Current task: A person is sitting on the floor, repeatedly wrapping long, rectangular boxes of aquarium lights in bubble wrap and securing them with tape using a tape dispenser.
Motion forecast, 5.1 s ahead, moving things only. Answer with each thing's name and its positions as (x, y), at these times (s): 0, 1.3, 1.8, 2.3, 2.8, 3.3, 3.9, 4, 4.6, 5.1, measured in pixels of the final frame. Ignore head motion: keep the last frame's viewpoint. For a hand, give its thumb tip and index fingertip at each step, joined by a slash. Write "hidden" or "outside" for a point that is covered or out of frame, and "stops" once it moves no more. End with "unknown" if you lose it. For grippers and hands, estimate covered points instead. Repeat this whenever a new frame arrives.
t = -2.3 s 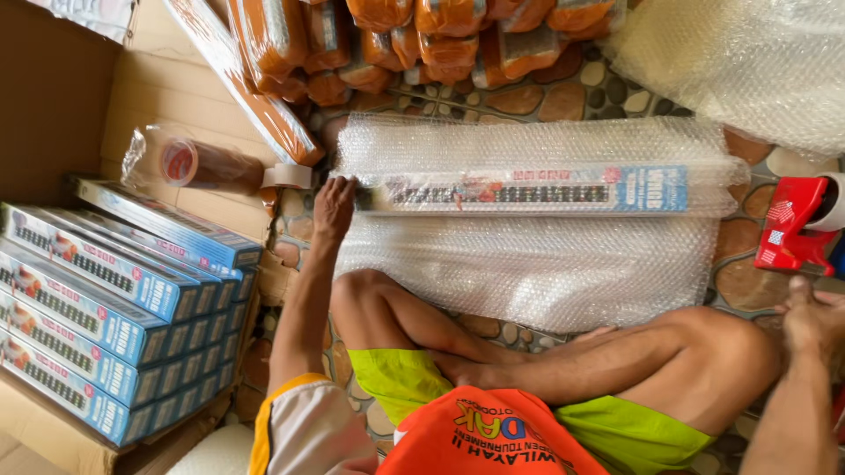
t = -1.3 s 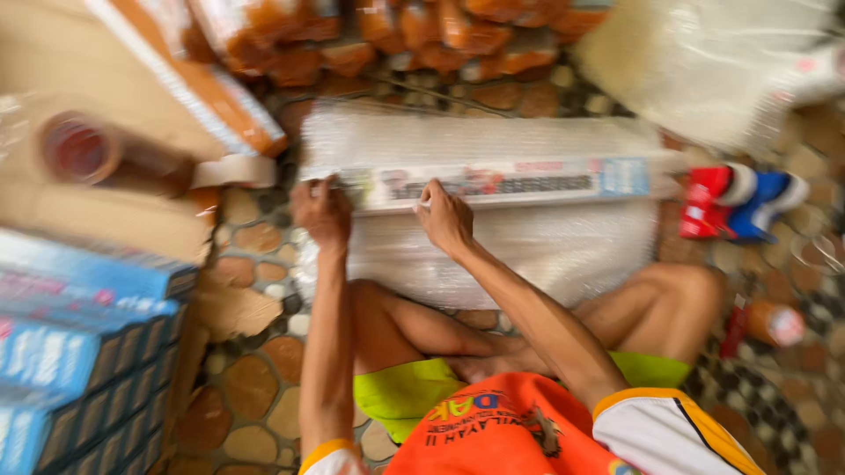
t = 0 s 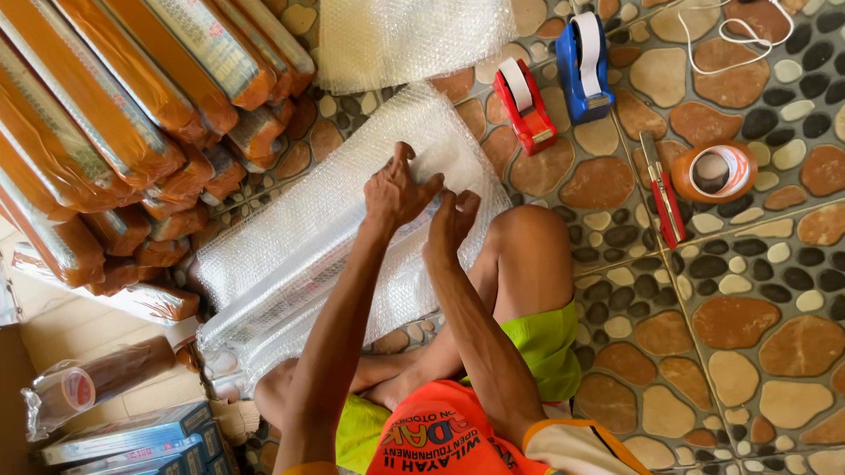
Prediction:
long aquarium light box: (323, 284) (314, 282) (307, 284) (325, 270) (329, 267) (299, 276) (294, 288) (299, 286) (332, 263) (314, 290)
bubble wrap sheet: (323, 284) (314, 281) (307, 284) (325, 270) (329, 267) (300, 276) (294, 288) (299, 286) (329, 266) (310, 291)
left hand: (444, 189)/(413, 170) (430, 212)/(422, 201) (424, 223)/(433, 179) (409, 212)/(421, 189) (407, 211)/(411, 188) (416, 217)/(412, 203) (413, 212)/(416, 198) (414, 207)/(417, 192) (246, 339)/(254, 346) (242, 330)/(273, 324)
right hand: (447, 189)/(458, 200) (433, 200)/(431, 189) (413, 217)/(425, 185) (542, 131)/(540, 126) (542, 152)/(554, 159) (470, 174)/(476, 190) (423, 204)/(417, 193) (426, 203)/(416, 193) (350, 215)/(346, 205) (238, 317)/(243, 298)

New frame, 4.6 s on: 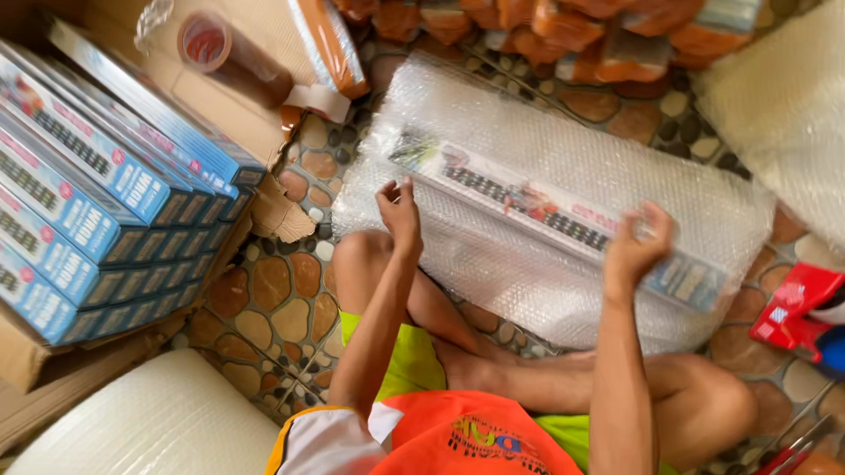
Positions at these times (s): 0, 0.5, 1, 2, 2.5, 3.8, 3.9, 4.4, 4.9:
long aquarium light box: (554, 218) (504, 213) (476, 214) (465, 221) (468, 222) (536, 222) (539, 223) (553, 220) (527, 217)
bubble wrap sheet: (548, 215) (497, 209) (470, 211) (462, 219) (468, 222) (536, 222) (538, 223) (553, 220) (527, 217)
left hand: (408, 181)/(394, 188) (394, 161)/(407, 181) (390, 176)/(388, 170) (381, 174)/(377, 177) (351, 180)/(368, 166) (398, 170)/(388, 177) (421, 162)/(402, 154) (408, 157)/(400, 159) (408, 162)/(396, 162)
right hand: (635, 211)/(651, 203) (401, 146)/(418, 135) (386, 167)/(377, 160) (347, 173)/(351, 166) (374, 168)/(372, 166) outside (844, 342)/outside (790, 362)/(812, 382) (376, 144)/(399, 150)

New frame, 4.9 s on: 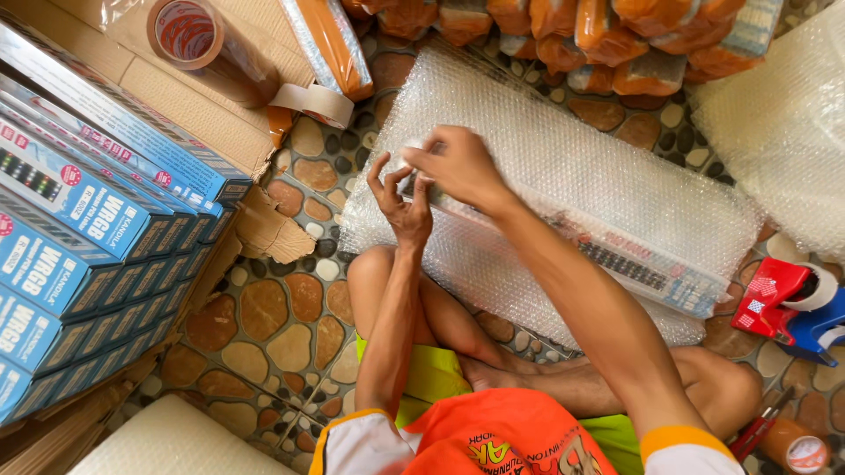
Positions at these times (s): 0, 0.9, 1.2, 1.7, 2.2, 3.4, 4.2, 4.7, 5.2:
long aquarium light box: (561, 240) (533, 238) (536, 234) (540, 243) (399, 120) (335, 90) stops
bubble wrap sheet: (561, 240) (533, 238) (536, 234) (540, 243) (399, 120) (335, 90) stops
long aquarium light box: hidden hidden hidden hidden hidden hidden (45, 170) (68, 187) (200, 266)
bubble wrap sheet: (548, 205) (548, 205) (548, 205) (548, 205) (548, 205) (547, 198) (585, 216) (613, 253) (626, 263)
left hand: (427, 179)/(413, 178) (416, 203)/(390, 192) (406, 178)/(386, 165) (396, 171)/(380, 160) (468, 206)/(420, 179) (499, 245)/(470, 193) (151, 203)/(93, 223) (188, 213)/(107, 235) (349, 326)/(271, 332)
right hand: (403, 164)/(424, 168) (384, 168)/(427, 170) (441, 189)/(451, 149) (646, 321)/(687, 264) (499, 311)/(553, 260) (585, 293)/(622, 275) (558, 307)/(572, 296) (499, 323)/(503, 308) (347, 417)/(369, 317)

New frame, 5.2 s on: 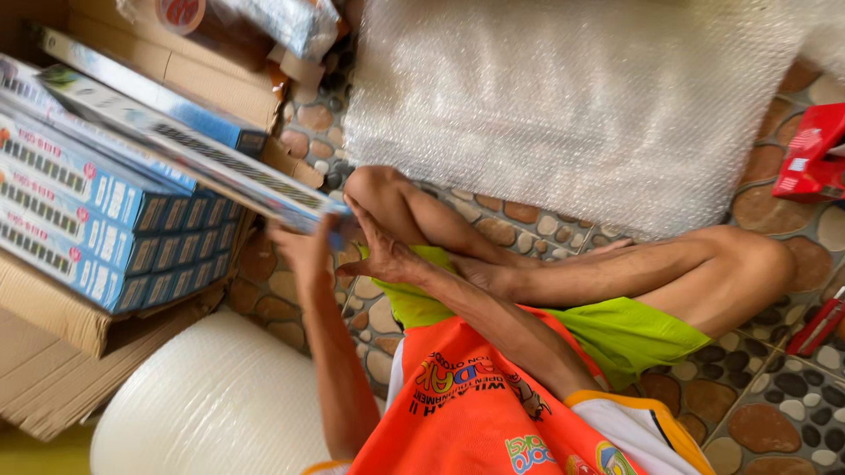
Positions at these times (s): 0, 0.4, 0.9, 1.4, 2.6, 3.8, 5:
long aquarium light box: (198, 156) (346, 218) (537, 120) (549, 116) (546, 117) (540, 110) (557, 83)
bubble wrap sheet: (561, 112) (561, 112) (561, 112) (561, 112) (565, 103) (553, 64) (578, 37)
left hand: (339, 219)/(280, 231) (211, 240)/(241, 203) (383, 77)/(369, 85) (397, 100)/(371, 103) (458, 172)/(466, 152) (499, 159)/(493, 127) (557, 87)/(525, 62)
right hand: (332, 279)/(344, 198) (503, 303)/(515, 254) (704, 162)/(720, 142) (698, 143)/(717, 131) (638, 186)/(633, 190) (658, 110)/(652, 105) (651, 123)/(672, 104)

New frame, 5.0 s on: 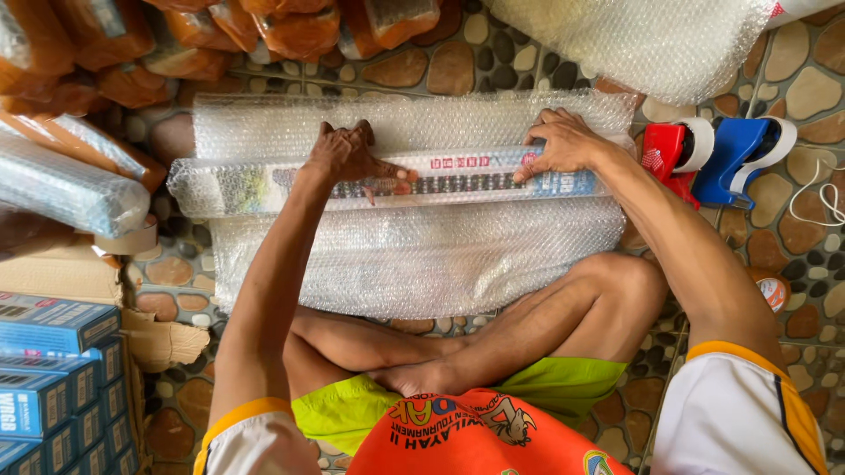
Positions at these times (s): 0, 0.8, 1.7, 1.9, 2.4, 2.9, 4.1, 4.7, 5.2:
long aquarium light box: (409, 182) (420, 178) (438, 258) (441, 281) (438, 285) (438, 285) (424, 264) (423, 231) (441, 234)
bubble wrap sheet: (409, 152) (416, 151) (416, 218) (415, 230) (448, 228) (416, 235) (409, 223) (393, 203) (416, 201)
left hand: (412, 183)/(372, 153) (454, 178)/(442, 153) (410, 256)/(413, 232) (324, 272)/(324, 258) (214, 261)/(225, 259) (203, 262)/(212, 257) (426, 247)/(433, 212) (421, 230)/(416, 191) (431, 226)/(434, 195)
right hand: (512, 191)/(526, 156) (490, 149)/(482, 131) (618, 241)/(609, 236) (609, 235)/(604, 232) (657, 226)/(644, 216) (660, 224)/(643, 220) (455, 236)/(438, 217) (700, 210)/(711, 201) (720, 218)/(710, 217)

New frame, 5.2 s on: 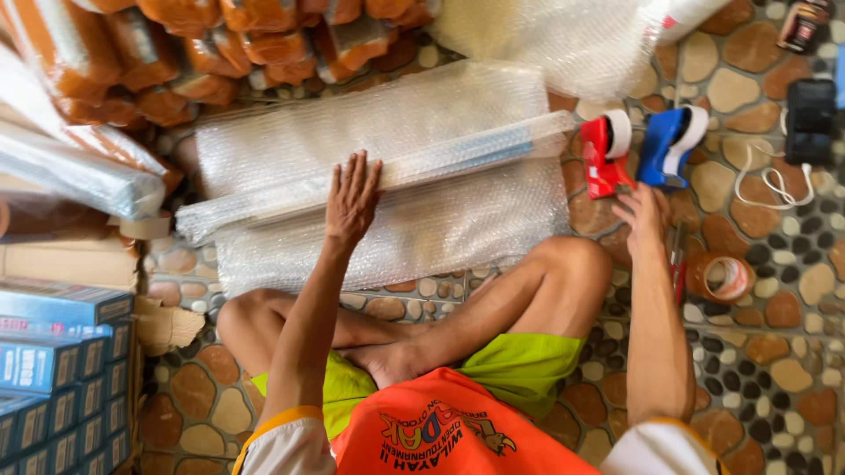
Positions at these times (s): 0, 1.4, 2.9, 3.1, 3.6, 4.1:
long aquarium light box: (376, 175) (395, 163) (427, 144) (434, 140) (435, 136) (427, 128)
bubble wrap sheet: (376, 175) (380, 170) (391, 160) (393, 157) (392, 155) (384, 149)
left hand: (387, 194)/(384, 162) (491, 175)/(474, 125) (525, 140)/(541, 126) (524, 138)/(540, 128) (529, 152)/(535, 127) (527, 152)/(534, 125)
right hand: (642, 178)/(640, 182) (511, 184)/(518, 184) (523, 150)/(526, 145) (504, 162)/(550, 136) (621, 168)/(641, 158) (608, 214)/(618, 221)

